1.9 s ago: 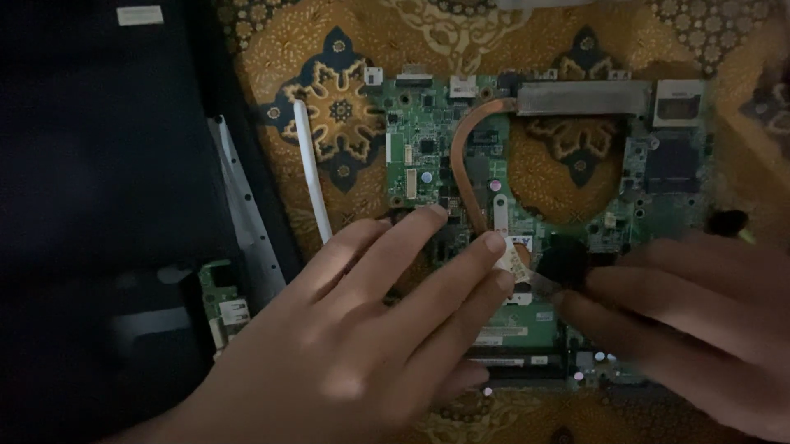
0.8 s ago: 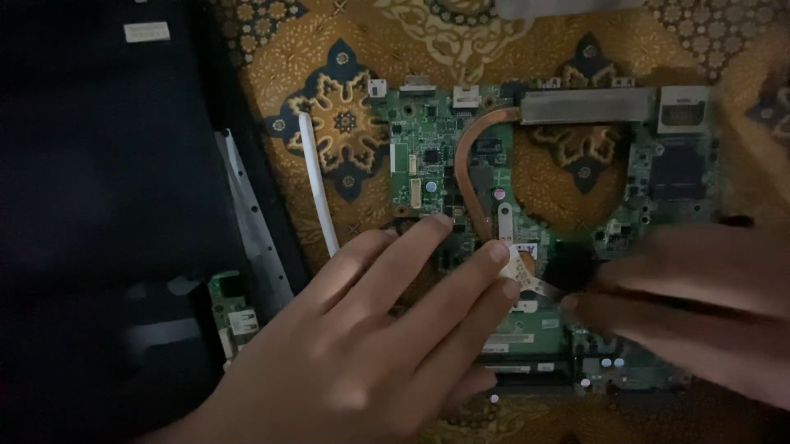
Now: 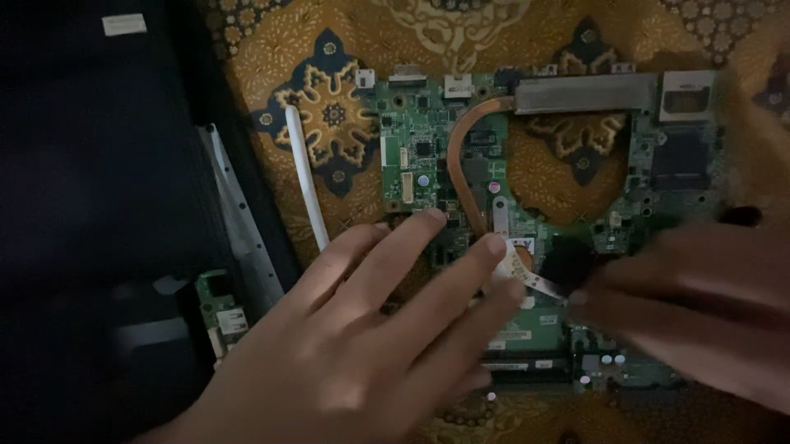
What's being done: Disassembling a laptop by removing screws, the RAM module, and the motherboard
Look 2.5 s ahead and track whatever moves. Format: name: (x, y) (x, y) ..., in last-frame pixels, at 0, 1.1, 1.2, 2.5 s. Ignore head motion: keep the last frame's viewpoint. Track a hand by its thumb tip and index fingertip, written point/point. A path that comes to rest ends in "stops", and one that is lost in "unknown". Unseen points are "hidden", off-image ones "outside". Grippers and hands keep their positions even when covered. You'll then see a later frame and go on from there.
left hand: (485, 404)/(522, 288) (505, 369)/(550, 295) (505, 378)/(548, 298) (519, 345)/(568, 292)
right hand: (642, 382)/(560, 307) (635, 383)/(575, 296) (632, 378)/(573, 303) (656, 398)/(603, 299)

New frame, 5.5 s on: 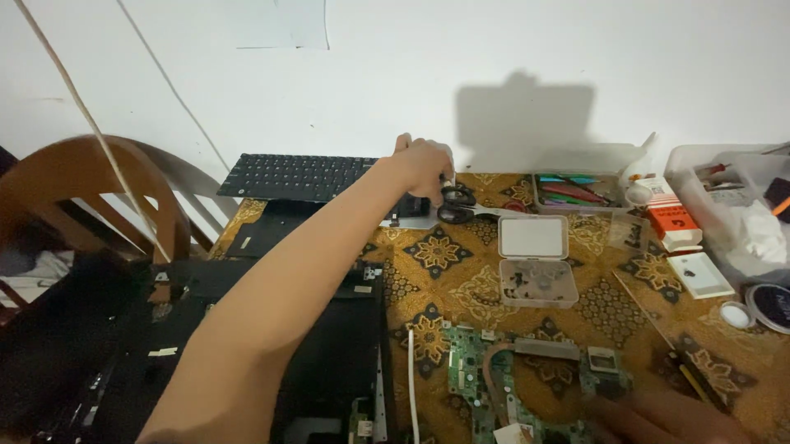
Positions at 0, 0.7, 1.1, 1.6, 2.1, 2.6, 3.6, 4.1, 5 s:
blue RAM module: hidden hidden hidden (439, 185) hidden hidden outside outside outside
left hand: (440, 205)/(450, 178) (433, 205)/(443, 183) (436, 210)/(451, 177) (435, 212)/(458, 177) (488, 271)/(504, 271) outside/(583, 428) outside outside outside
right hand: (670, 430)/(652, 400) (596, 442)/(585, 408) (595, 437)/(584, 408) (601, 438)/(581, 407) (677, 436)/(651, 401) outside/(615, 436) outside outside outside

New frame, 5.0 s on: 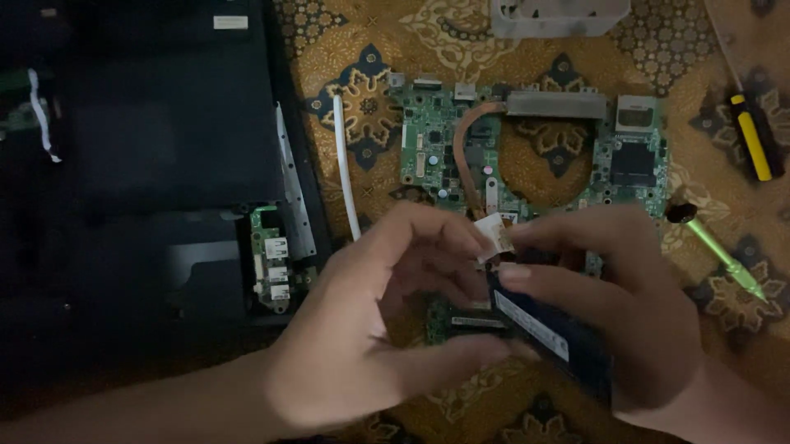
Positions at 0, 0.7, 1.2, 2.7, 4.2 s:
blue RAM module: (543, 331) (503, 305) (503, 299) (499, 306) (505, 306)
left hand: (496, 351)/(483, 249) (468, 308)/(488, 284) (455, 289)/(481, 273) (465, 310)/(484, 286) (473, 372)/(490, 286)
right hand: (516, 345)/(514, 267) (562, 327)/(528, 279) (561, 317)/(536, 279) (573, 335)/(522, 298) (533, 365)/(522, 284)

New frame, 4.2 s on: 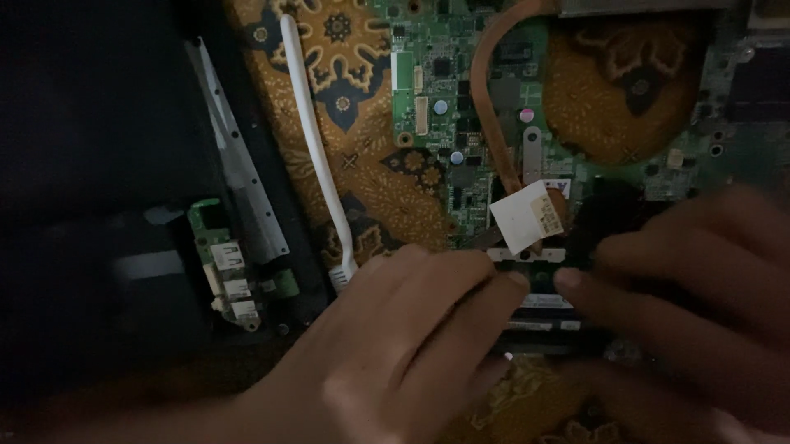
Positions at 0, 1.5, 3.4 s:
blue RAM module: (541, 302) (551, 273) (551, 273)
green laptop motherboard: (592, 175) (602, 159) (676, 161)
left hand: (496, 392)/(521, 290) (516, 369)/(522, 306) (389, 237)/(388, 103)

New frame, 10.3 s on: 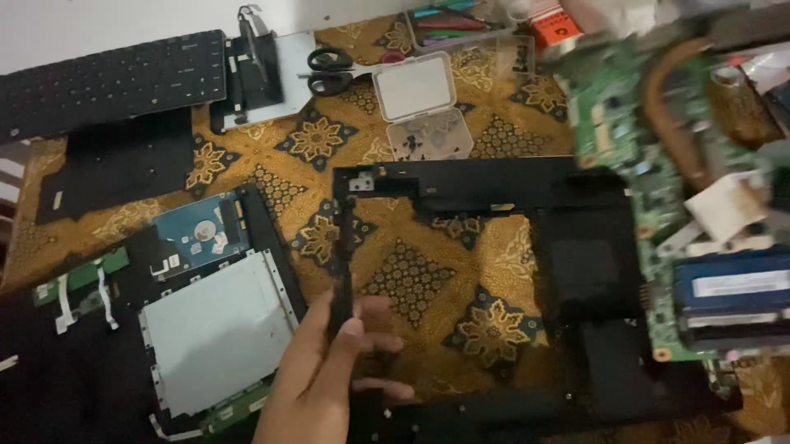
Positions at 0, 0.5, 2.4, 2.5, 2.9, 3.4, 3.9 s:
blue RAM module: hidden (571, 276) hidden (485, 309) hidden hidden hidden
green laptop motherboard: hidden (584, 173) hidden (537, 216) (466, 290) (429, 352) (449, 334)
black laptop bottom case: (543, 296) (458, 379) stops
left hand: (376, 291)/(368, 270) (328, 277)/(333, 225) (205, 263)/(271, 193) (214, 276)/(296, 205) (162, 218)/(294, 256) (303, 273)/(327, 236) (299, 274)/(320, 236)

